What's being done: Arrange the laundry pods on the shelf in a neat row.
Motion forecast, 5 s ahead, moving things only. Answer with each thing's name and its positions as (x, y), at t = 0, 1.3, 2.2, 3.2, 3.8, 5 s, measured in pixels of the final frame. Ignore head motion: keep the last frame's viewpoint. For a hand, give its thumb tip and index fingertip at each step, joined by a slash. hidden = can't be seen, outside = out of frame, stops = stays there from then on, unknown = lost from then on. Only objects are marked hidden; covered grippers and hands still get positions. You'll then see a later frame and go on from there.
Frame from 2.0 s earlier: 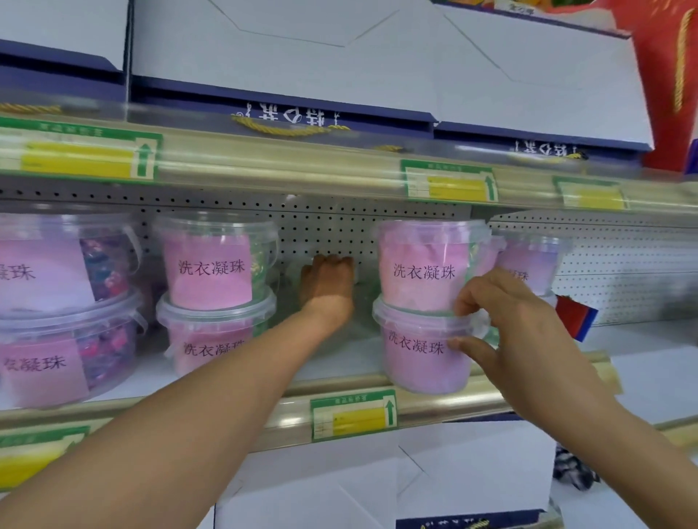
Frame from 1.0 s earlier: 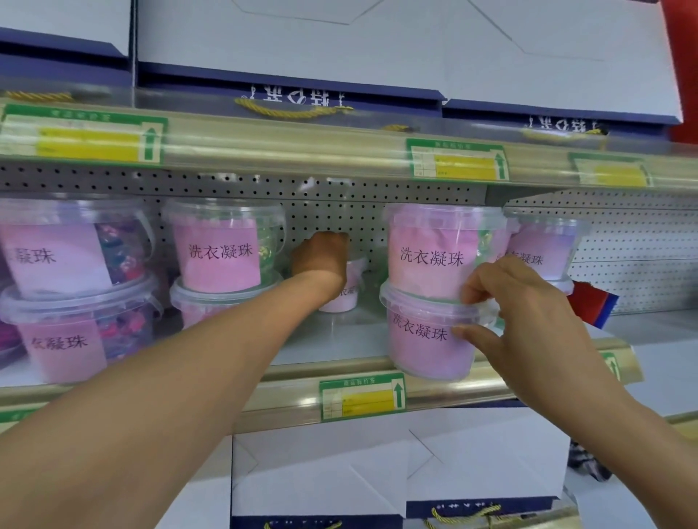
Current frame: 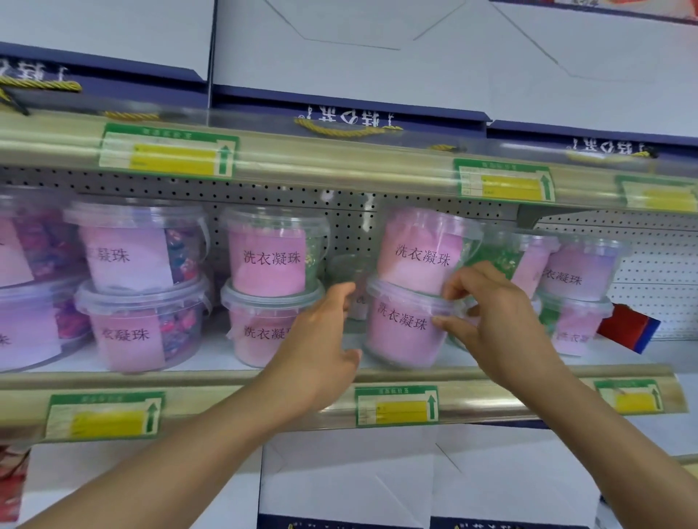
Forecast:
stack of two pink-labelled laundry pod tubs: (417, 288) (390, 294) stops
stack of two pink-labelled tubs of green pods: (504, 289) (504, 289) (504, 289) (489, 296) stops
left hand: (359, 349)/(356, 277) (388, 343)/(358, 264) (379, 341)/(360, 293) (407, 374)/(408, 329) (502, 321)/(488, 266) (486, 343)/(467, 277)
right hand: (435, 323)/(448, 305) (415, 309)/(423, 262) (521, 326)/(524, 294) (525, 331)/(513, 304) (539, 290)/(523, 260) (504, 282)/(540, 237)

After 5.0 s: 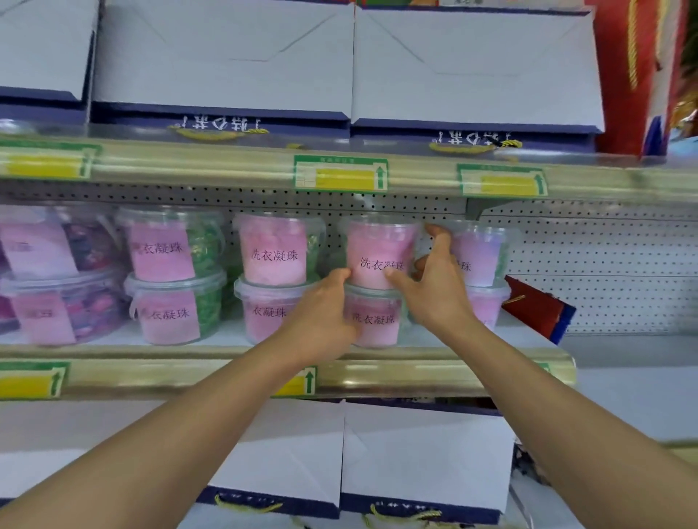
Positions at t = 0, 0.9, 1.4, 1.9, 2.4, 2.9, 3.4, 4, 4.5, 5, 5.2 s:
stack of two pink-labelled tubs of green pods: (377, 281) (383, 282) (394, 282) (423, 285) (426, 283) (431, 284) stops
stack of two purple-pink-labelled tubs of green pods: (480, 279) (485, 281) (507, 281) stops
single tub of green laundry pods: (385, 280) (385, 280) (385, 280) (385, 280) (342, 295) (344, 294) (356, 288) (359, 292) (358, 287) (354, 285) (351, 283)
left hand: (359, 323)/(352, 264) (371, 313)/(365, 282) (392, 308)/(383, 292) (406, 318)/(409, 283) (351, 293)/(367, 259) (357, 276)/(362, 260) (348, 272)/(353, 260) (373, 278)/(385, 258) (359, 272)/(369, 256) (349, 271)/(360, 255) (349, 271)/(360, 256)
right hand: (383, 267)/(422, 225) (498, 306)/(503, 288) (506, 310)/(516, 274) (437, 311)/(444, 290) (434, 316)/(450, 292) (447, 315)/(458, 295) stops

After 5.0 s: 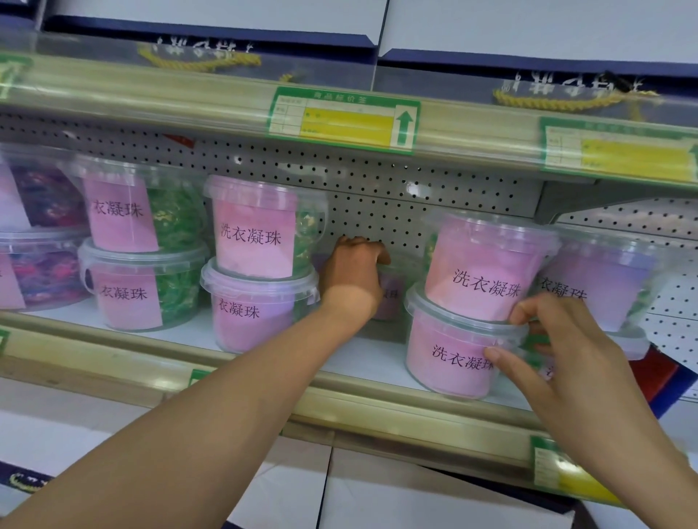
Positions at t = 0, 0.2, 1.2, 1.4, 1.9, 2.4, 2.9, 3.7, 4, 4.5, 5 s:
stack of two pink-labelled tubs of green pods: (474, 305) (473, 305) (390, 291) stops
stack of two purple-pink-labelled tubs of green pods: (594, 313) (594, 313) (594, 313) (594, 313) (588, 320) (576, 321) (581, 321) (578, 321) (581, 321) (591, 324) (587, 324)
left hand: (364, 271)/(382, 253) (363, 271)/(382, 254) (348, 356)/(360, 270) (360, 355)/(374, 278) (503, 375)/(510, 322) (542, 304)/(505, 242) (537, 299)/(542, 254) (536, 308)/(545, 281) (543, 323)/(543, 290) (541, 321)/(538, 282) (538, 322)/(538, 283)
right hand: (483, 353)/(506, 323) (483, 353)/(505, 324) (393, 326)/(418, 300) (431, 330)/(460, 284) (612, 366)/(638, 337) (622, 352)/(646, 311) (636, 315)/(607, 288) (635, 311)/(602, 306) (638, 327)/(612, 316) (635, 365)/(651, 331) (636, 367)/(629, 315)

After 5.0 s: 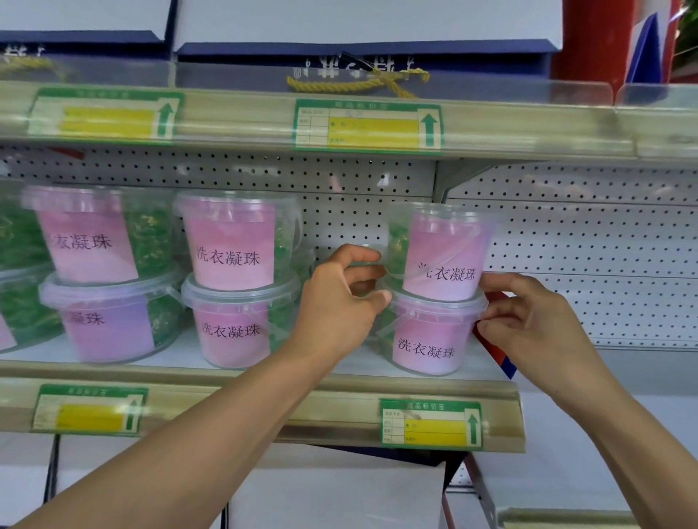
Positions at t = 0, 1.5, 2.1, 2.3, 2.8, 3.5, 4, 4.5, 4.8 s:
stack of two purple-pink-labelled tubs of green pods: (436, 289) (464, 292) (412, 291) (384, 289) (374, 286) (368, 287) stops
single tub of green laundry pods: hidden (376, 278) (328, 271) (328, 271) hidden hidden hidden hidden hidden
left hand: (389, 293)/(385, 257) (349, 268)/(366, 255) (344, 324)/(352, 257) (299, 357)/(317, 305) (230, 331)/(201, 276) (233, 333)/(203, 279) (227, 335)/(202, 279) (182, 364)/(170, 294) (72, 337)/(42, 276)
right hand: (479, 323)/(468, 277) (499, 329)/(504, 313) (442, 331)/(450, 310) (410, 326)/(416, 307) (382, 323)/(400, 297) (388, 319)/(397, 292) (373, 324)/(400, 290) (367, 330)/(407, 288) (249, 325)/(263, 280)

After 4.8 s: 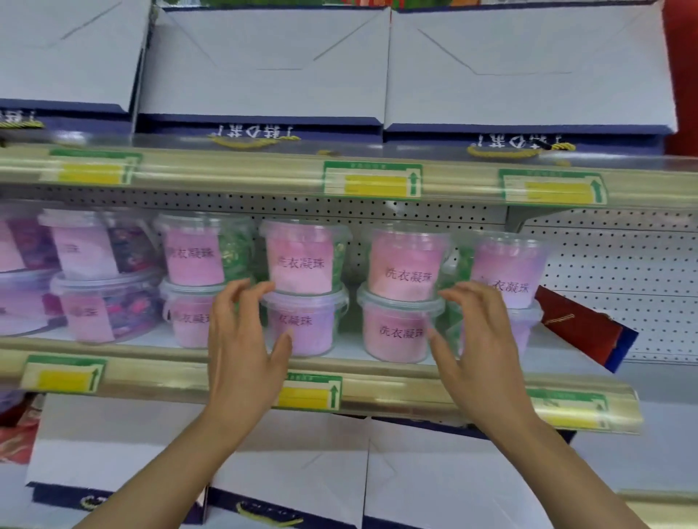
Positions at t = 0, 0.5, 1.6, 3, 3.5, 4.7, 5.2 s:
left hand: (284, 335)/(271, 288) (294, 333)/(276, 284) (160, 362)/(166, 304) (79, 298)/(79, 271) (77, 300)/(76, 267) outside outside
right hand: (431, 327)/(439, 293) (414, 332)/(428, 294) (318, 347)/(319, 301) (206, 305)/(215, 284) (206, 307)/(216, 280) (44, 303)/(39, 277) (48, 297)/(48, 274)

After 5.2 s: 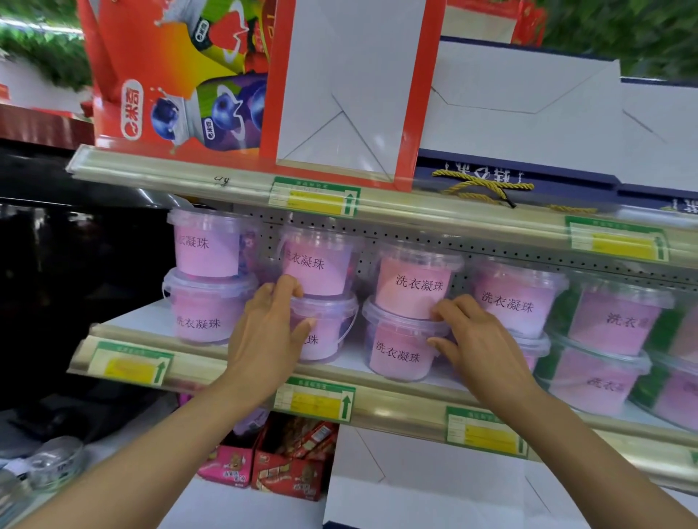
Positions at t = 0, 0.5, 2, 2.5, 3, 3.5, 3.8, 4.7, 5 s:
left hand: (309, 317)/(300, 293) (249, 329)/(244, 282) (223, 308)/(198, 282) (273, 304)/(273, 255) (288, 301)/(272, 242) (284, 327)/(286, 272) (214, 276)/(182, 240) (243, 277)/(175, 228) (219, 316)/(185, 267)
right hand: (433, 343)/(437, 320) (408, 358)/(415, 312) (428, 361)/(413, 324) (346, 322)/(357, 269) (330, 326)/(343, 269) (329, 339)/(336, 281) (335, 335)/(341, 277) (336, 335)/(340, 283) (345, 337)/(339, 303)

